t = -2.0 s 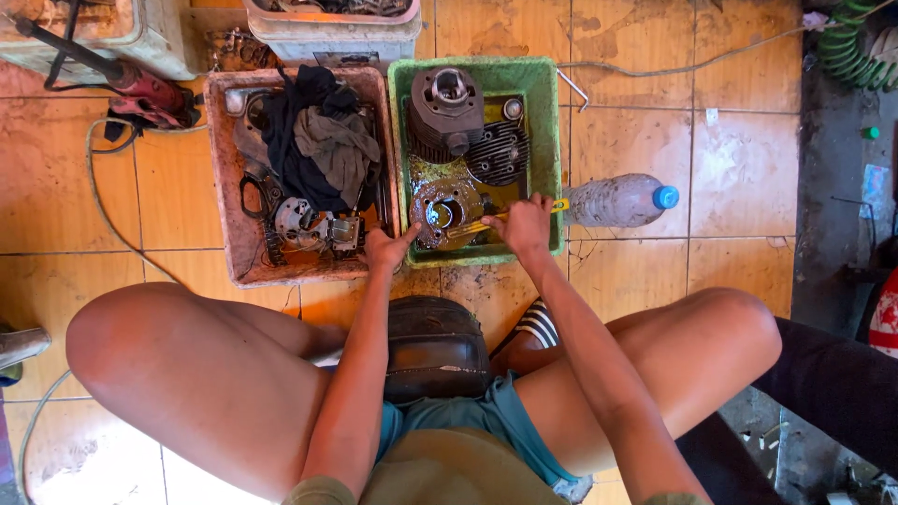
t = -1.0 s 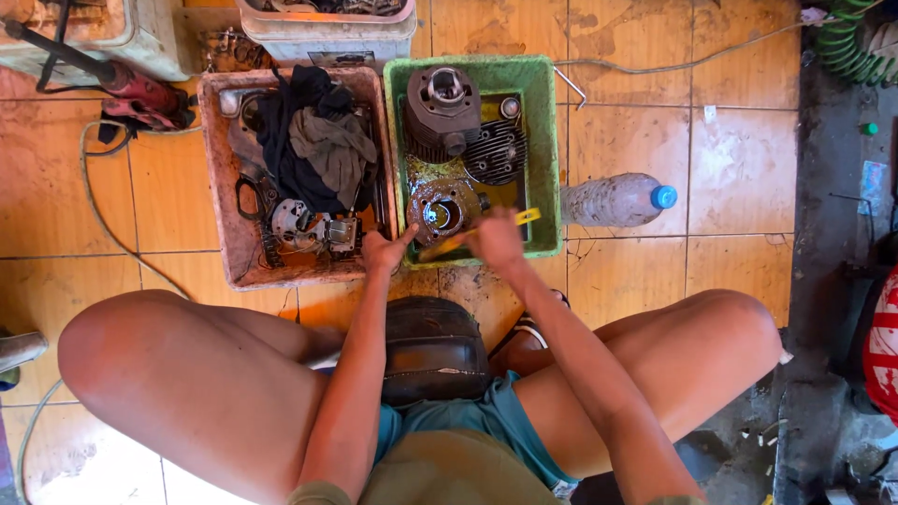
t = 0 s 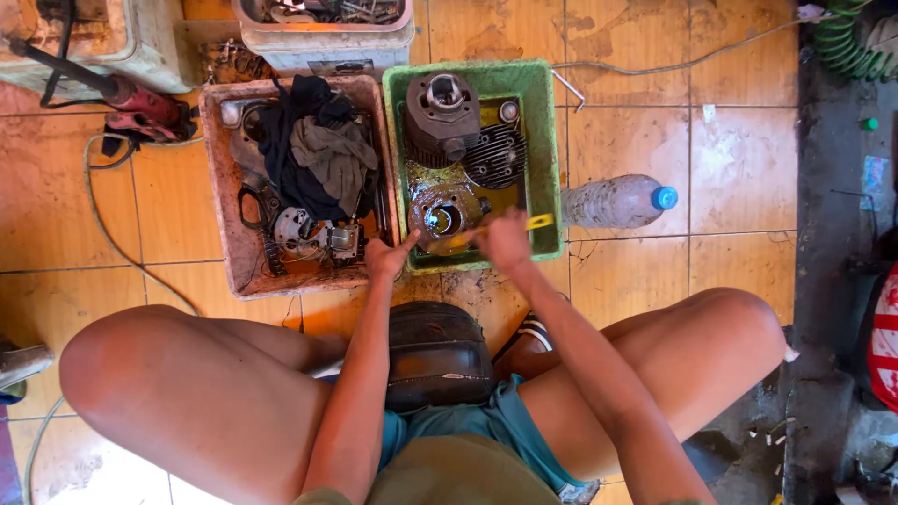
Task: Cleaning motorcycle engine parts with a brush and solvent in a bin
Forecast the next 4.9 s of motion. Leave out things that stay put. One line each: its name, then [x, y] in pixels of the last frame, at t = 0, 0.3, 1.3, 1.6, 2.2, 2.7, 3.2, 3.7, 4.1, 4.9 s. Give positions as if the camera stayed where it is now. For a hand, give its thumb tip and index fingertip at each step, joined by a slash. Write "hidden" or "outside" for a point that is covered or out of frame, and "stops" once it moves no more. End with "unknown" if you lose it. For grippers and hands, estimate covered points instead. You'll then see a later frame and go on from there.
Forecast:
yellow-handled wire brush: [491, 233] [501, 226] [499, 227] [484, 240] [491, 237] [487, 244] [510, 223] [484, 242] [486, 242] [489, 236]
right hand: [472, 239]/[487, 241] [485, 233]/[502, 233] [482, 232]/[499, 229] [467, 248]/[480, 247] [479, 244]/[490, 240] [461, 246]/[486, 257] [494, 231]/[521, 228] [462, 249]/[484, 241] [462, 247]/[484, 247] [469, 245]/[484, 239]

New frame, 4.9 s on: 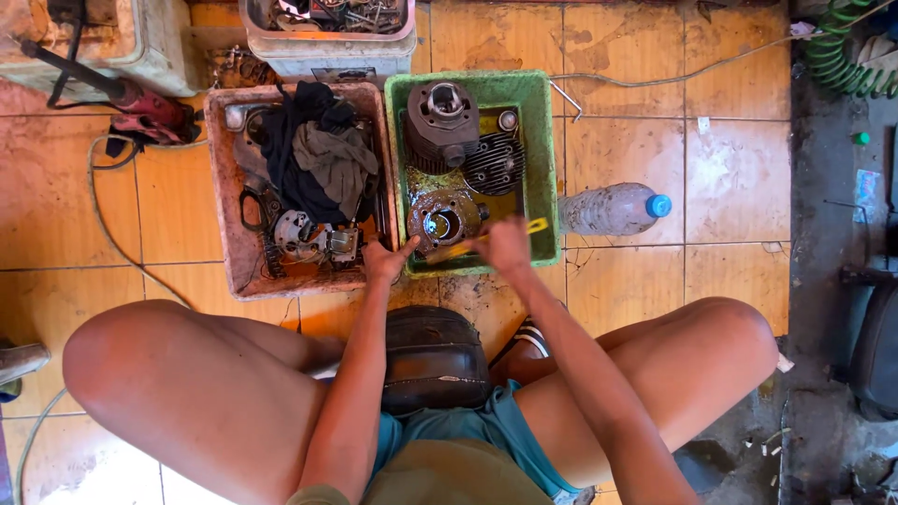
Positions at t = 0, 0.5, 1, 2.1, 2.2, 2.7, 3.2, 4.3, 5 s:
yellow-handled wire brush: [487, 241] [506, 227] [490, 241] [493, 239] [481, 247] [501, 232] [493, 256] [490, 244] [484, 223]
left hand: [422, 243]/[386, 246] [420, 241]/[384, 242] [421, 246]/[386, 246] [420, 240]/[385, 245] [420, 241]/[386, 247] [419, 242]/[384, 246] [412, 239]/[387, 247] [412, 236]/[396, 244] [384, 222]/[389, 245]
right hand: [468, 250]/[482, 244] [488, 233]/[508, 224] [473, 246]/[486, 241] [474, 245]/[487, 246] [462, 252]/[474, 243] [484, 238]/[500, 231] [471, 257]/[498, 262] [472, 246]/[493, 252] [463, 219]/[480, 233]

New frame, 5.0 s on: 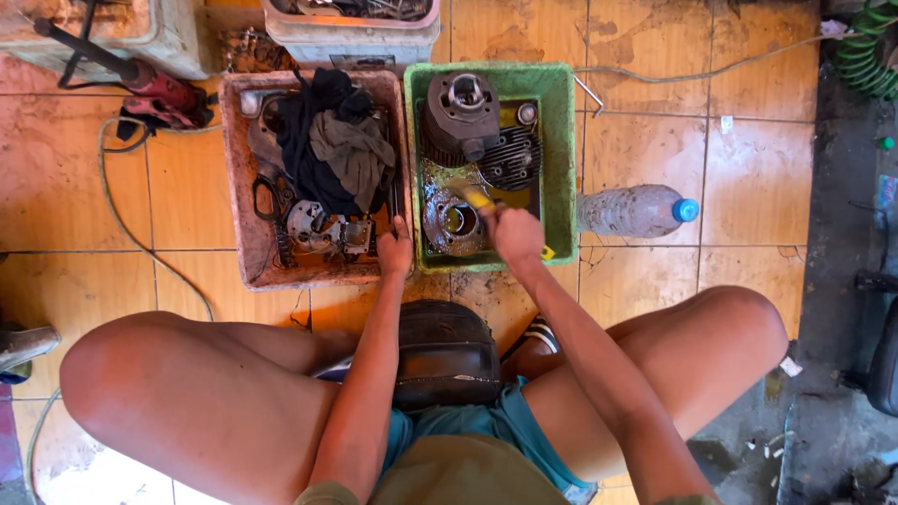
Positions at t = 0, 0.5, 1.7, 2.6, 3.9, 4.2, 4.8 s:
yellow-handled wire brush: [502, 222] [491, 228] [485, 256] [501, 218] [495, 262] [494, 221] [494, 245]
left hand: [402, 217]/[404, 240] [394, 215]/[405, 236] [406, 224]/[405, 234] [438, 238]/[403, 232] stops
right hand: [482, 217]/[498, 231] [466, 227]/[482, 240] [466, 261]/[479, 261] [495, 212]/[500, 229] [494, 258]/[491, 284] [488, 221]/[490, 238] [484, 242]/[488, 264]

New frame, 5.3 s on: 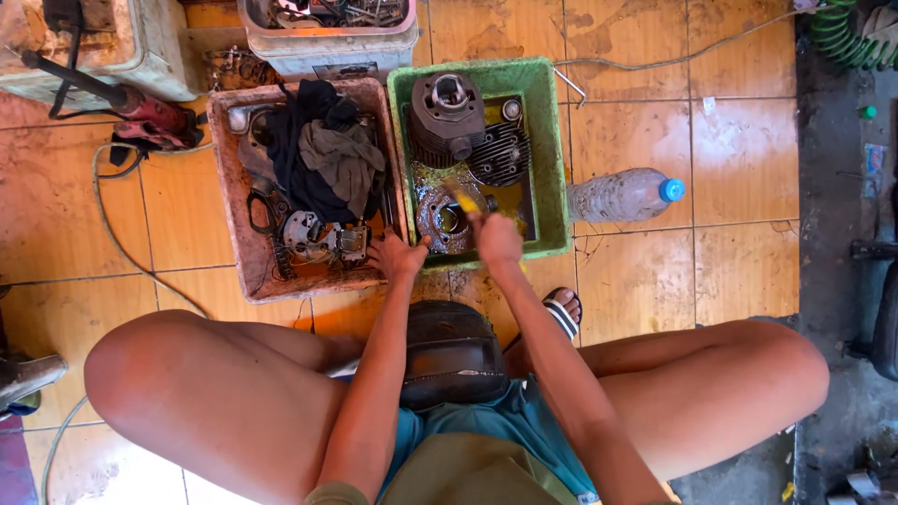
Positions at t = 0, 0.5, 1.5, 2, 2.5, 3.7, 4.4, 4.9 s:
yellow-handled wire brush: [483, 223] [461, 235] [460, 236] [478, 256] [489, 252] [502, 235] [497, 244] [496, 248]
left hand: [430, 240]/[394, 233] [430, 238]/[393, 232] [425, 229]/[386, 225] [418, 223]/[389, 216] stops
right hand: [467, 222]/[481, 239] [444, 229]/[459, 248] [442, 238]/[454, 249] [459, 257]/[474, 264] [472, 260]/[493, 262] [485, 238]/[498, 238] [480, 246]/[491, 252] [477, 248]/[490, 250]

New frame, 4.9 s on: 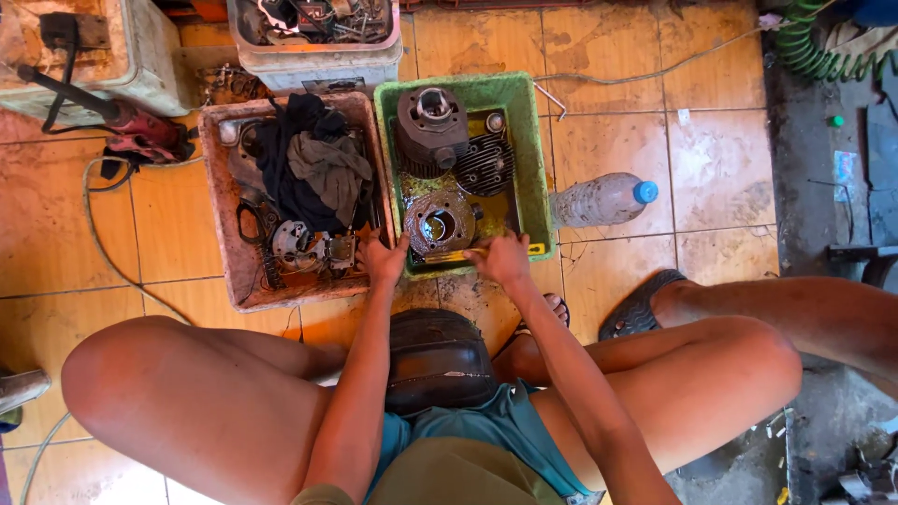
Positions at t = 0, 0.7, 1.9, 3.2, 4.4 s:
yellow-handled wire brush: [484, 254] [468, 223] [473, 254] [472, 229] [468, 244]
left hand: [407, 233]/[381, 231] [386, 222]/[381, 230] [408, 225]/[385, 232] [415, 235]/[381, 237] [417, 238]/[377, 237]
right hand: [465, 254]/[478, 256] [448, 224]/[466, 234] [458, 256]/[477, 265] [471, 233]/[477, 241] [465, 245]/[469, 257]

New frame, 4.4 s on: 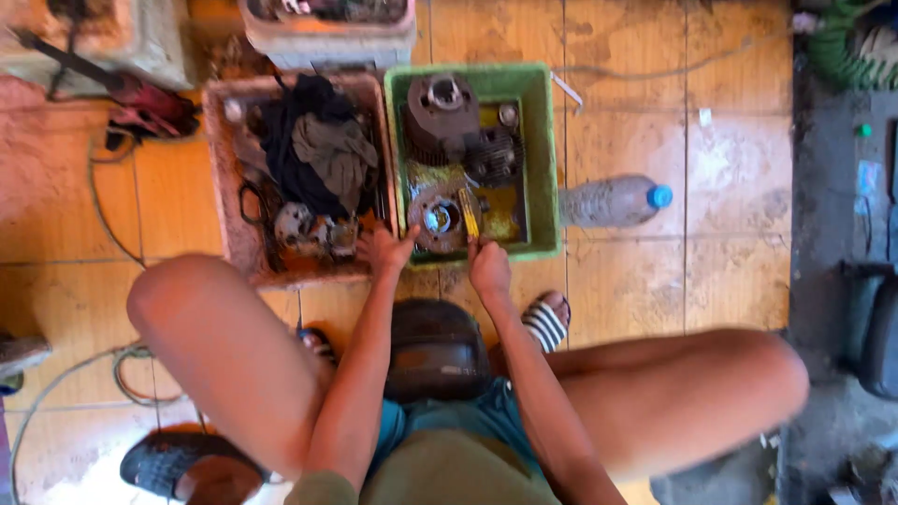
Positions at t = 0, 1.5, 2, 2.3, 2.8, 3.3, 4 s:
yellow-handled wire brush: [474, 237] [449, 241] [464, 252] [495, 266] [508, 256] [506, 247] [510, 243]
left hand: [422, 228]/[382, 224] [381, 211]/[384, 218] [401, 207]/[389, 215] [406, 208]/[388, 215] [412, 215]/[389, 217] stops
right hand: [471, 237]/[474, 250] [435, 238]/[443, 245] [446, 248]/[467, 261] [476, 264]/[498, 275] [490, 251]/[513, 265] [495, 248]/[503, 254] [495, 243]/[502, 246]

